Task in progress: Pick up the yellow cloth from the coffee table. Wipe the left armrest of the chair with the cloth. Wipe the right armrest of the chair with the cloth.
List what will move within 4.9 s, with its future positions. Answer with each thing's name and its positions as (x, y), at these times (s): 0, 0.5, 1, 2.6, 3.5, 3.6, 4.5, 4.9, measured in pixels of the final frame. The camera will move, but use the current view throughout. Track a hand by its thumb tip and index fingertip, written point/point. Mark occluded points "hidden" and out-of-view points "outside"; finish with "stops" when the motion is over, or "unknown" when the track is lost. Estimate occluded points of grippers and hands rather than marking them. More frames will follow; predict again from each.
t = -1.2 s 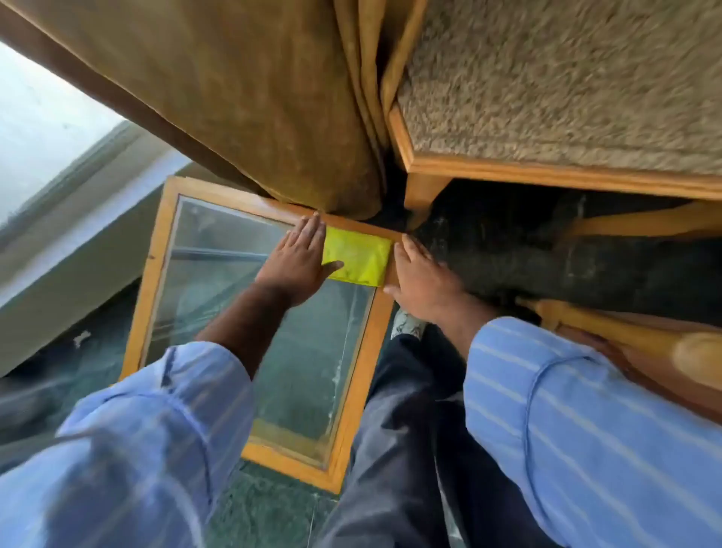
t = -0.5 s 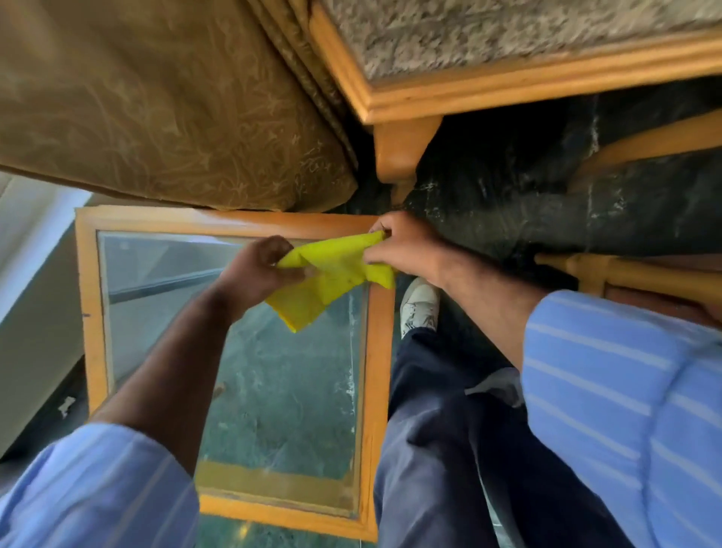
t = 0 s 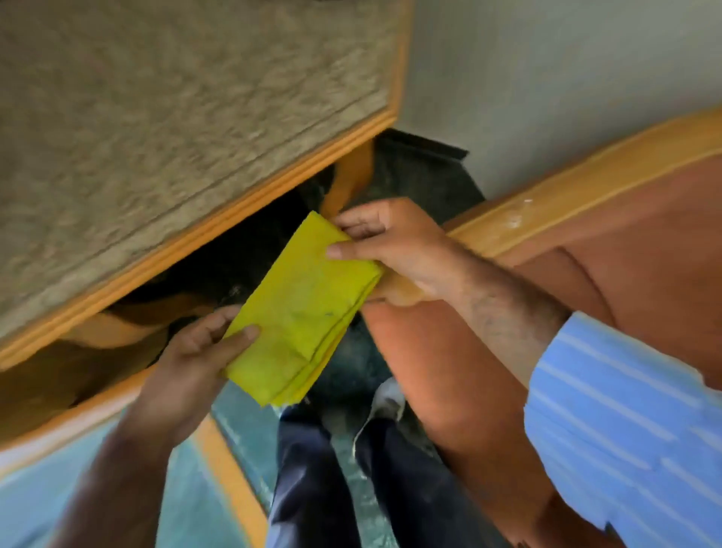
folded yellow cloth: (302, 311) (478, 236) (464, 247) (539, 222) outside outside outside outside
left hand: (254, 332)/(268, 318) (437, 237)/(434, 230) (455, 288)/(454, 245) (576, 193)/(552, 146) unknown
right hand: (336, 259)/(331, 232) (534, 207)/(540, 182) (596, 155)/(616, 115) (655, 161)/(682, 145) outside outside outside outside

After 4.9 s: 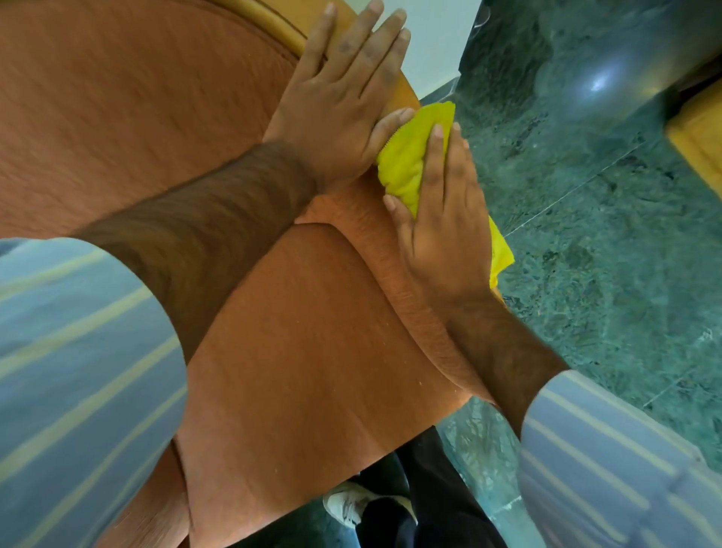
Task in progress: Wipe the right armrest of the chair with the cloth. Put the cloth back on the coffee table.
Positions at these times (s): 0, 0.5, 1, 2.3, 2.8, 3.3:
folded yellow cloth: (440, 198) (523, 375) (438, 206) outside outside outside
left hand: (412, 108)/(394, 28) (410, 110)/(391, 27) (410, 105)/(390, 34) outside outside outside
right hand: (395, 197)/(446, 146) (476, 371)/(512, 322) (386, 208)/(439, 147) outside outside outside

